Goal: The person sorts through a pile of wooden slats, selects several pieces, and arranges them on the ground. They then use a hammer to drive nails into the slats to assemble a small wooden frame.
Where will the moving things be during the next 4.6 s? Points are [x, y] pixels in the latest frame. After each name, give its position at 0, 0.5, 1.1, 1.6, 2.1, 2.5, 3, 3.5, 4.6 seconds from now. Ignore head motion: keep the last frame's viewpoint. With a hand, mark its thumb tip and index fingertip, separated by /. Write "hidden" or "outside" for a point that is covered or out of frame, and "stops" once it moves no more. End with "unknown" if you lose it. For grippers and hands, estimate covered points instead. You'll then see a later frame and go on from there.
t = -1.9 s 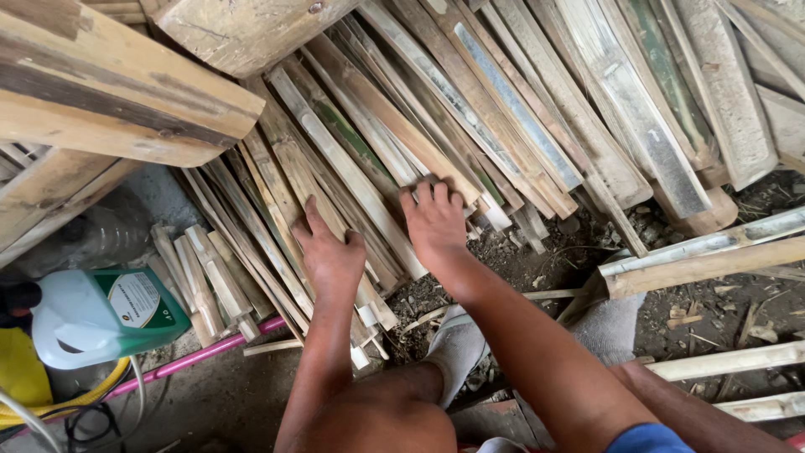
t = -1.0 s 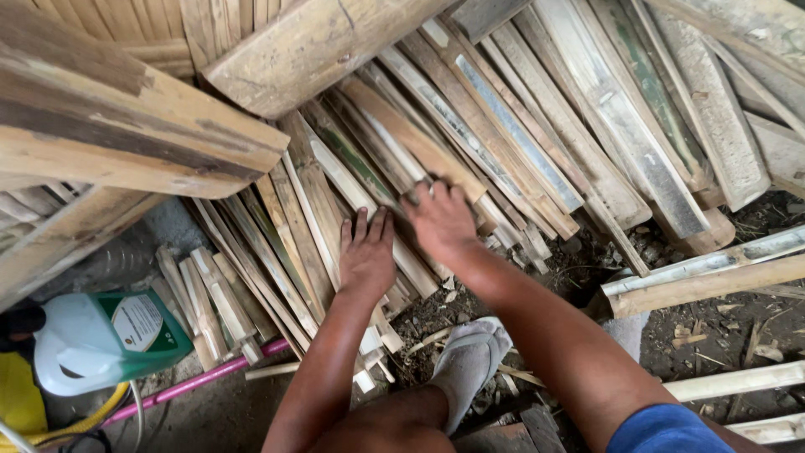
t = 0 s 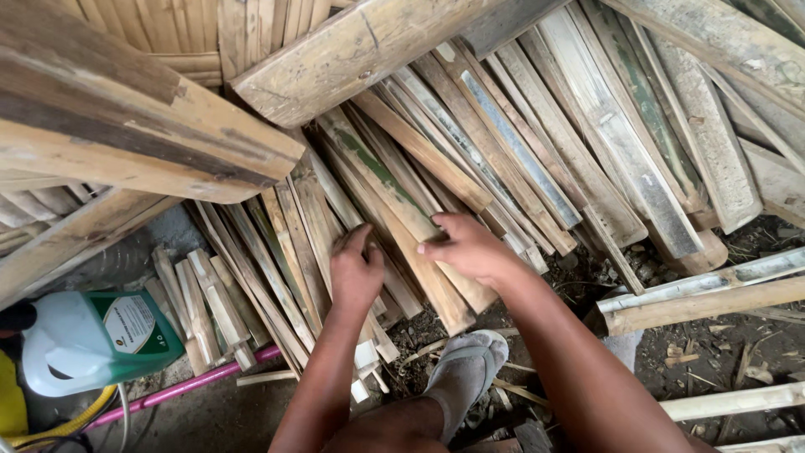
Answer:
bamboo slat with long green streak: [400, 201] [424, 219] [458, 188] [477, 196] [546, 173] outside outside [701, 283] [701, 283]
tan bamboo slat with a node: [396, 229] [376, 236] [390, 233] [411, 223] [514, 159] outside outside [695, 277] [695, 277]
left hand: [372, 244]/[371, 221] [381, 257]/[379, 249] [389, 257]/[403, 248] [412, 258]/[423, 249] [470, 254]/[475, 238] [485, 270]/[494, 252] [450, 261]/[447, 244] [400, 258]/[393, 242] [346, 235]/[325, 205]
right hand: [418, 253]/[426, 231] [464, 273]/[458, 278] [481, 256]/[483, 243] [492, 268]/[464, 279] [487, 327]/[516, 295] [627, 319]/[643, 320] [637, 295]/[688, 285] [457, 254]/[460, 241] [370, 322]/[369, 312]

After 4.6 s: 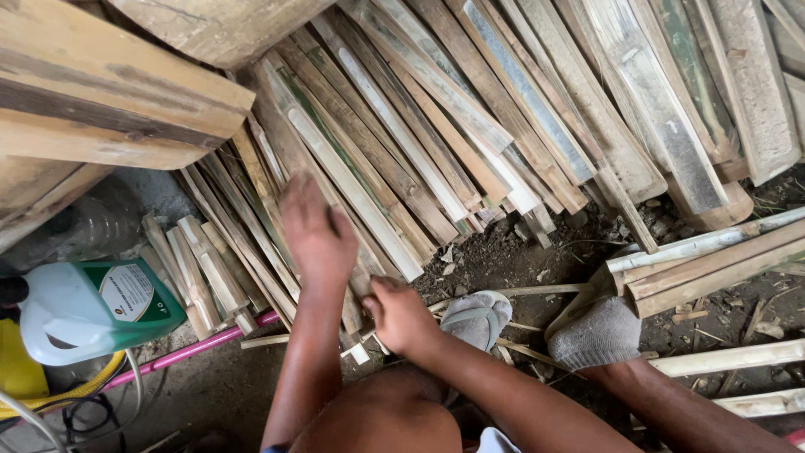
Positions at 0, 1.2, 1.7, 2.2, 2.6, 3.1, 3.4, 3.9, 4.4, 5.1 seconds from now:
narrow tan bamboo slat: hidden hidden hidden hidden hidden hidden hidden [371, 120] [375, 128] [610, 144]
smooth flat tan slat: hidden [352, 104] [356, 113] [393, 113] [463, 75] [475, 101] stops
left hand: [336, 207]/[311, 175] [337, 207]/[326, 179] [337, 207]/[324, 179] [335, 206]/[324, 178] [332, 205]/[326, 178] [326, 204]/[323, 173] [339, 205]/[327, 178] stops
right hand: [367, 299]/[366, 288] [399, 166]/[397, 123] [401, 205]/[403, 159] [423, 195]/[441, 156] [506, 134]/[519, 105] [465, 212]/[461, 187] [403, 203]/[405, 163] [409, 205]/[416, 154] [400, 208]/[404, 180] [559, 303]/[577, 291]

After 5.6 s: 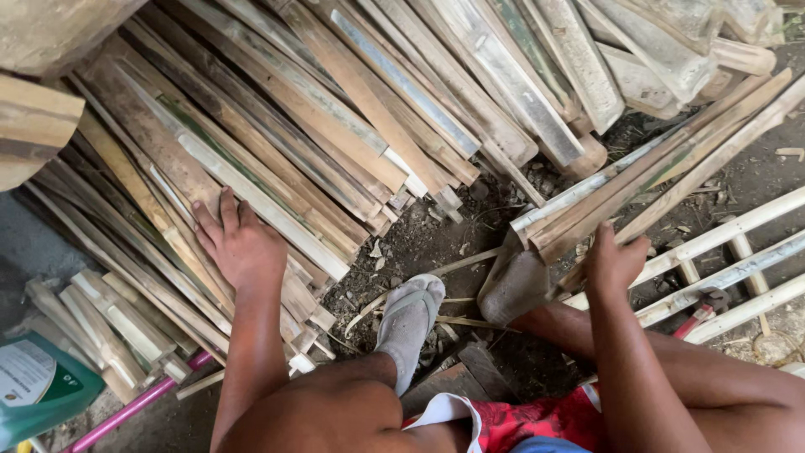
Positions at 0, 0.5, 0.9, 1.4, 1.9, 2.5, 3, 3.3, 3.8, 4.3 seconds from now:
narrow tan bamboo slat: [692, 179] [647, 219] stops
brown slat with pale underside: hidden [298, 144] [293, 152] [287, 144] [287, 155] [289, 141] [275, 148] [250, 159] [245, 171] [247, 173]
pale white bamboo slat: [252, 191] [252, 191] [252, 191] [249, 194] [254, 187] [249, 174] [247, 173] hidden hidden hidden
left hand: [259, 228]/[241, 204] [260, 231]/[244, 210] [257, 233]/[241, 209] [318, 209]/[280, 192] [301, 232]/[288, 194] [285, 209]/[292, 212] [286, 209]/[288, 210] [278, 198]/[279, 204] [294, 203]/[269, 217] [264, 205]/[268, 215]
right hand: [605, 218]/[636, 220] [383, 235]/[401, 222] [383, 235]/[386, 250] [366, 248]/[380, 255] [387, 225]/[389, 249] [380, 259]/[363, 216] [358, 231]/[373, 193] [320, 256]/[316, 229] [364, 214]/[357, 191] [377, 224]/[370, 200]

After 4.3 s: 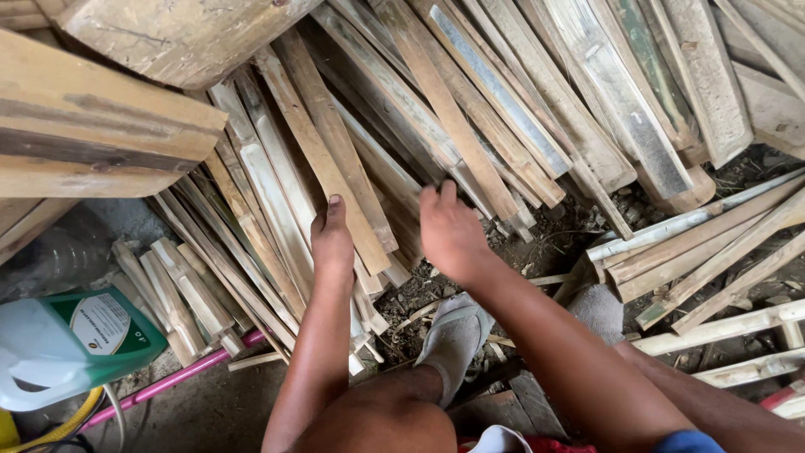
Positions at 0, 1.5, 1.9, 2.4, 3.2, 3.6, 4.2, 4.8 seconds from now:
brown slat with pale underside: [321, 157] [313, 208] [334, 197] [332, 185] [307, 202] [291, 169] stops
gray-white bamboo slat: hidden hidden hidden hidden hidden hidden [354, 148] [318, 186]
bamboo slat with green tip: hidden hidden hidden hidden hidden hidden [386, 143] [401, 125]
left hand: [334, 193]/[332, 202] [330, 265]/[360, 248] [364, 255]/[369, 256] [376, 258]/[378, 258] [325, 250]/[294, 229] [352, 243]/[341, 219] [400, 172]/[393, 165] [347, 224]/[364, 219]
right hand: [442, 230]/[438, 203] [398, 330]/[395, 290] [420, 310]/[402, 321] [412, 321]/[414, 287] [442, 274]/[433, 255] [459, 222]/[457, 222] [418, 240]/[423, 238] [477, 194]/[470, 185]

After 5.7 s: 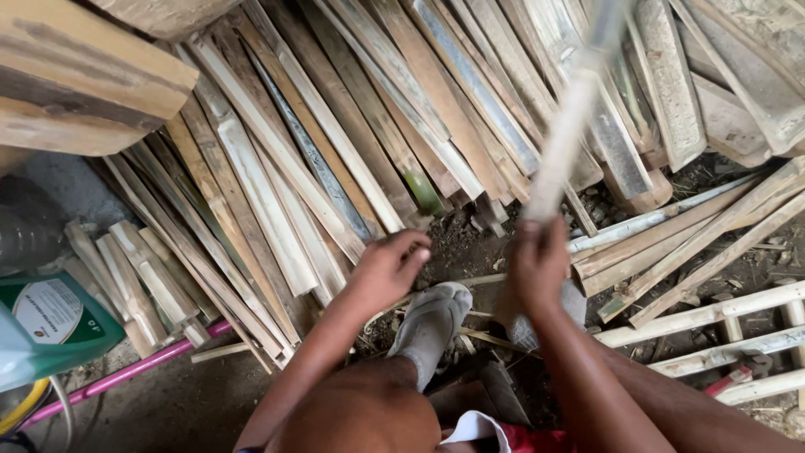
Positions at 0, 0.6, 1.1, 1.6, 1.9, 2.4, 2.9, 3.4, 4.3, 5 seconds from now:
gray-white bamboo slat: [572, 113] [701, 179] stops
slat with blue-gray face: [475, 86] [475, 86] [475, 86] [475, 86] [475, 86] [475, 86] [475, 86] [473, 85] hidden [311, 197]
light brown bamboo strip: hidden [393, 76] [382, 78] [321, 194] [308, 188] hidden hidden hidden hidden hidden
left hand: [425, 257]/[429, 248] [406, 210]/[404, 196] [383, 204]/[384, 194] [318, 148]/[299, 144] [313, 179]/[253, 147] [313, 164]/[262, 133] [353, 181]/[325, 148] [354, 180]/[330, 148] [345, 176]/[328, 146] [349, 165]/[329, 133]
right hand: [530, 225]/[533, 219] [427, 175]/[478, 122] [419, 152]/[427, 108] [364, 231]/[385, 176] [475, 196]/[501, 142] [471, 227]/[477, 186] [458, 164]/[489, 123] [479, 156]/[487, 132] [451, 167]/[484, 123] [406, 189]/[416, 165]

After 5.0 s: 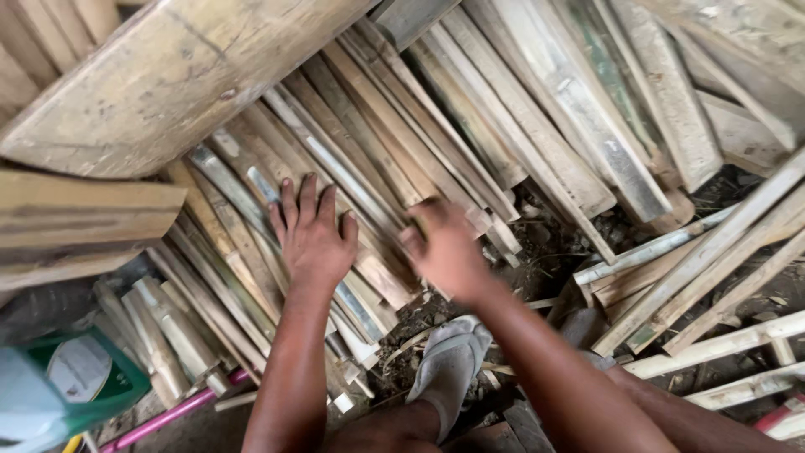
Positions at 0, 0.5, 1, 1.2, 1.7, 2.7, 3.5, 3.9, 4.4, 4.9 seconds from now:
slat with blue-gray face: [314, 252] [305, 268] hidden hidden hidden hidden hidden hidden hidden hidden
bunch of thin brown slats: hidden [395, 130] [367, 130] [369, 126] [332, 162] [314, 173] hidden hidden hidden hidden
thin dark slat with whitish underside: hidden hidden hidden hidden hidden hidden [373, 162] [369, 154] [362, 146] [357, 148]
left hand: [350, 216]/[328, 186] [305, 239]/[291, 205] [301, 228]/[291, 202] [317, 221]/[310, 197] [334, 196]/[300, 190] [372, 202]/[359, 183] [325, 212]/[306, 167] [323, 214]/[305, 169] stops
right hand: [408, 234]/[416, 208] [418, 232]/[472, 181] [408, 240]/[435, 193] [413, 228]/[437, 185] [365, 282]/[396, 223] [394, 237]/[400, 218] [403, 220]/[390, 221] [411, 243]/[413, 225] [387, 235]/[393, 228] [367, 226]/[374, 220]

